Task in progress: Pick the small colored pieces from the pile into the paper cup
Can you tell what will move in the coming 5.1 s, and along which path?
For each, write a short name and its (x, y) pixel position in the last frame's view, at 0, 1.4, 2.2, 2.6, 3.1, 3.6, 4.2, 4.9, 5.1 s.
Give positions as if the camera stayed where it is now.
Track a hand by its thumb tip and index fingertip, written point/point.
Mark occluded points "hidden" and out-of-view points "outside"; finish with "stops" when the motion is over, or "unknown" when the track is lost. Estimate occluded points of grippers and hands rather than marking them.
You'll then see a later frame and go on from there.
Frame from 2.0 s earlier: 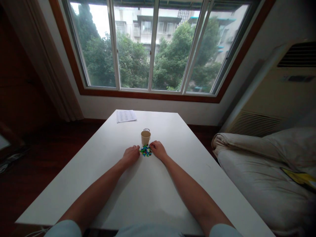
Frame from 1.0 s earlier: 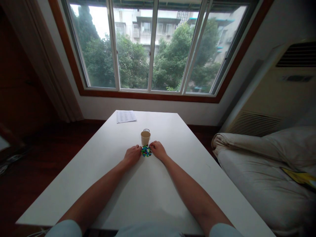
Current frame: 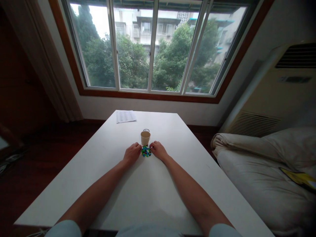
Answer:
small green piece: (141, 147) (141, 137) hidden hidden hidden hidden hidden hidden hidden
left hand: (141, 149)/(141, 151) (140, 138)/(144, 138) (143, 142)/(146, 136) (138, 140)/(140, 135) (139, 144)/(140, 144) stops

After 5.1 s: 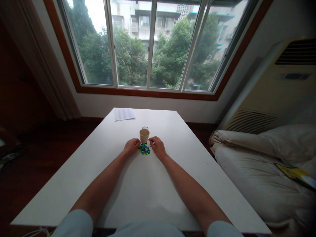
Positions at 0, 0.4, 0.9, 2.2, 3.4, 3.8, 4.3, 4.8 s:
right hand: (152, 141)/(149, 141) (152, 140)/(149, 135) (147, 142)/(145, 134) (152, 142)/(151, 143) (154, 141)/(150, 141) (152, 140)/(150, 133) (147, 141)/(145, 133) (148, 141)/(147, 134)

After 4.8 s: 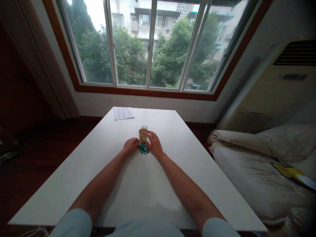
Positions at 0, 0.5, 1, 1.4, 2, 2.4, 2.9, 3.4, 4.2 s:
right hand: (147, 140)/(146, 133) (149, 143)/(150, 144) (146, 144)/(148, 144) (146, 143)/(148, 143) (147, 143)/(147, 144) (145, 145)/(145, 145) stops

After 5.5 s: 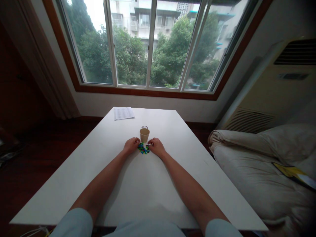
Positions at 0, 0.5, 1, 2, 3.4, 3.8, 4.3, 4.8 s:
small dark blue piece: (149, 145) (149, 146) (149, 145) (150, 145) (155, 139) hidden hidden hidden
right hand: (151, 146)/(149, 144) (152, 143)/(150, 144) (152, 145)/(149, 145) (153, 145)/(151, 144) (153, 138)/(151, 133) (145, 142)/(146, 132) (152, 144)/(149, 144) (151, 145)/(148, 144)

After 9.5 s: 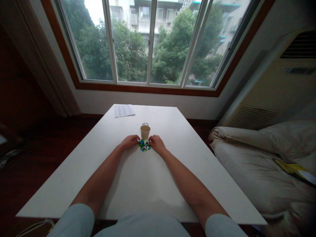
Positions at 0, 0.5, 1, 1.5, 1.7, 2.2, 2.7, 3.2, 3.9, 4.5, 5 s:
right hand: (150, 142)/(149, 141) (150, 142)/(150, 140) (150, 141)/(149, 142) (149, 142)/(149, 142) (149, 142)/(148, 143) (151, 139)/(149, 139) (153, 138)/(149, 138) (148, 137)/(147, 128) (153, 139)/(152, 139) (151, 142)/(149, 141) (151, 142)/(150, 142)

